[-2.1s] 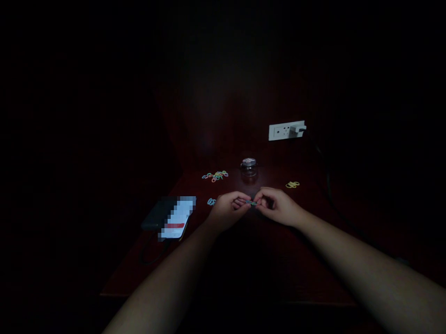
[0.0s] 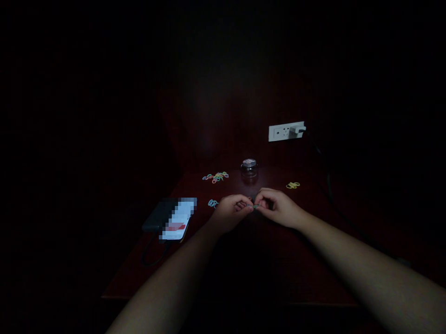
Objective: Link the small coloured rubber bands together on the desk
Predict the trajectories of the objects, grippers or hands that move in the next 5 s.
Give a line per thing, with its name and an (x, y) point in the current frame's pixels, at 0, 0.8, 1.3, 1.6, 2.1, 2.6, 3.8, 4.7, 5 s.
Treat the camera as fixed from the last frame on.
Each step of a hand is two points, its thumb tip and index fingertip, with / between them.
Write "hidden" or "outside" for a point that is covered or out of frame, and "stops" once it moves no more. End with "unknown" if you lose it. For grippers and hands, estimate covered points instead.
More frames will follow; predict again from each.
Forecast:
small green rubber band: (254, 206) (254, 203) (253, 205) (253, 204) (253, 204) (247, 204) (250, 206) (254, 216) (256, 222)
left hand: (254, 209)/(253, 207) (251, 205)/(251, 204) (252, 205)/(251, 207) (252, 207)/(252, 203) (253, 209)/(251, 208) (245, 200)/(246, 201) (242, 200)/(244, 198) (254, 216)/(253, 214) (258, 221)/(249, 225)
right hand: (257, 209)/(257, 208) (258, 203)/(260, 204) (255, 207)/(259, 209) (255, 205)/(259, 209) (254, 207)/(253, 207) (253, 216)/(253, 215) (260, 215)/(261, 213) (258, 225)/(262, 223) (257, 231)/(267, 231)

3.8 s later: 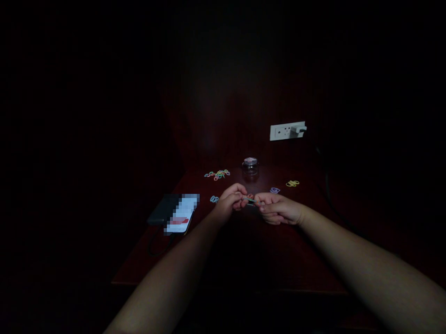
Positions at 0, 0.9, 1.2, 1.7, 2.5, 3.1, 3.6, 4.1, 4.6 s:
small green rubber band: (251, 201) (254, 212) (256, 217) (253, 209) (255, 208) (254, 206) stops
left hand: (243, 196)/(245, 194) (255, 212)/(253, 209) (258, 215)/(249, 220) (252, 208)/(252, 215) (255, 211)/(252, 207) stops
right hand: (260, 209)/(261, 208) (258, 219)/(262, 218) (257, 225)/(266, 225) (258, 214)/(255, 216) (256, 213)/(258, 213) (255, 211)/(261, 209) (255, 213)/(262, 209) (255, 209)/(256, 208) (254, 208)/(259, 208)

